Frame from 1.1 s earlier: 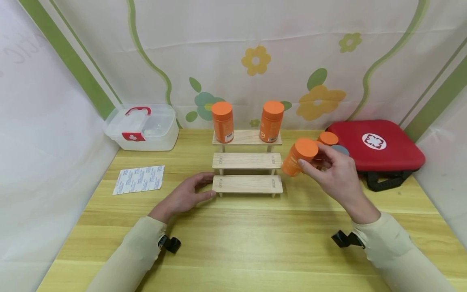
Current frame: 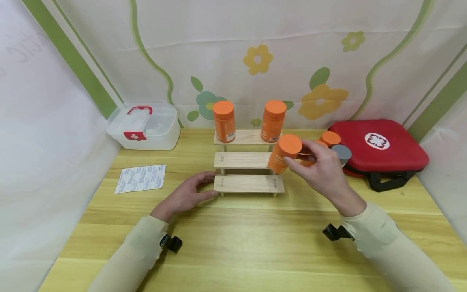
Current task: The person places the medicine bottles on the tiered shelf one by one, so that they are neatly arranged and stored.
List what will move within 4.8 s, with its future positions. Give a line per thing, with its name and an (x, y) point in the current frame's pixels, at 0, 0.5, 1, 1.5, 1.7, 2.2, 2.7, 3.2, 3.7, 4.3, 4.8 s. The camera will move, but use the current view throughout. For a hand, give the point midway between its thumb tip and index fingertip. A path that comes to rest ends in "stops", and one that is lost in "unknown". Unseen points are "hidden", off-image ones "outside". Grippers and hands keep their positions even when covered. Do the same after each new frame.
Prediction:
orange medicine bottle: (283, 154) (275, 152) (267, 149) (258, 147) (253, 146) (242, 144) (233, 145) (227, 146) stops
right hand: (291, 153) (281, 152) (273, 149) (262, 146) (258, 146) (245, 143) (235, 143) (228, 144) (224, 144) (225, 146) (227, 147)

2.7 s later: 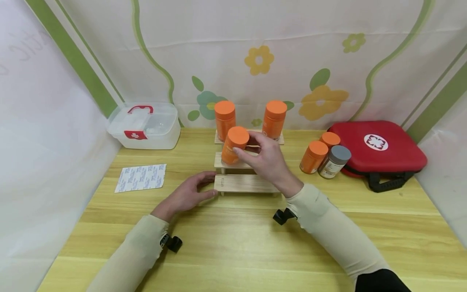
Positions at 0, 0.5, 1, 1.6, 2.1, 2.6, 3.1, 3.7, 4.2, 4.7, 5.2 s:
right hand: (236, 143) (229, 143) (225, 144) (226, 146) (228, 147) (238, 147) (248, 148) (263, 150) (276, 152) (292, 153) (302, 156)

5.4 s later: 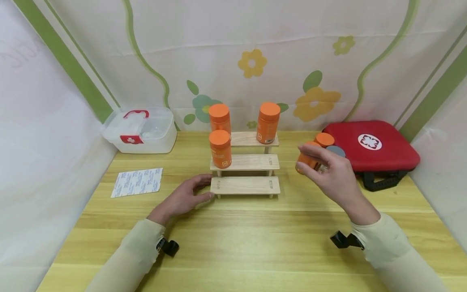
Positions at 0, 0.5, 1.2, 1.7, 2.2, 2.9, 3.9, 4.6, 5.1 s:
gray-capped medicine bottle: (336, 152) (336, 152) (336, 152) (336, 152) (336, 152) (328, 161) (330, 161) (331, 162) (333, 164)
right hand: (300, 158) (314, 160) (330, 161) (340, 162) (349, 156) (338, 157) (336, 159) (339, 161) (343, 162)

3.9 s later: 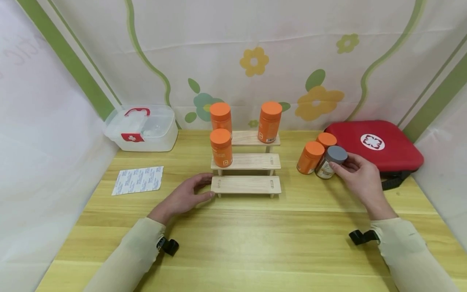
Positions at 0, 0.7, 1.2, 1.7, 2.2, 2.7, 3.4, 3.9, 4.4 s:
gray-capped medicine bottle: (331, 162) (333, 164) (335, 165) (334, 166) (332, 164) (324, 162) (309, 156) (300, 153) (290, 149)
right hand: (338, 159) (341, 161) (345, 162) (344, 164) (341, 162) (332, 160) (318, 153) (309, 150) (300, 148)

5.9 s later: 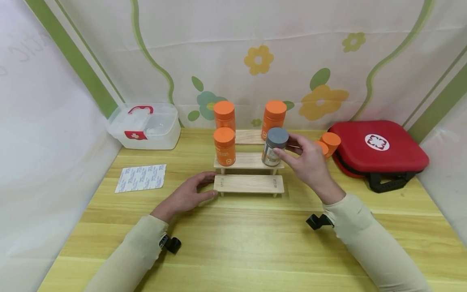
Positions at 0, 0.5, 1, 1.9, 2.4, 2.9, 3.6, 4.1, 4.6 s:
orange medicine bottle: (320, 148) (320, 148) (320, 148) (320, 148) (320, 148) (320, 148) (315, 159) stops
right hand: (279, 143) (278, 144) (290, 149) (316, 154) (327, 157) (329, 156) (322, 153) stops

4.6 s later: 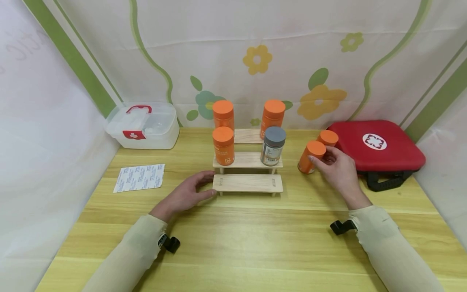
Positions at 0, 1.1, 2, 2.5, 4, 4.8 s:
orange medicine bottle: (312, 157) (314, 160) (314, 163) (310, 165) (275, 172) (248, 174)
right hand: (317, 152) (320, 155) (322, 159) (318, 162) (282, 171) (253, 174)

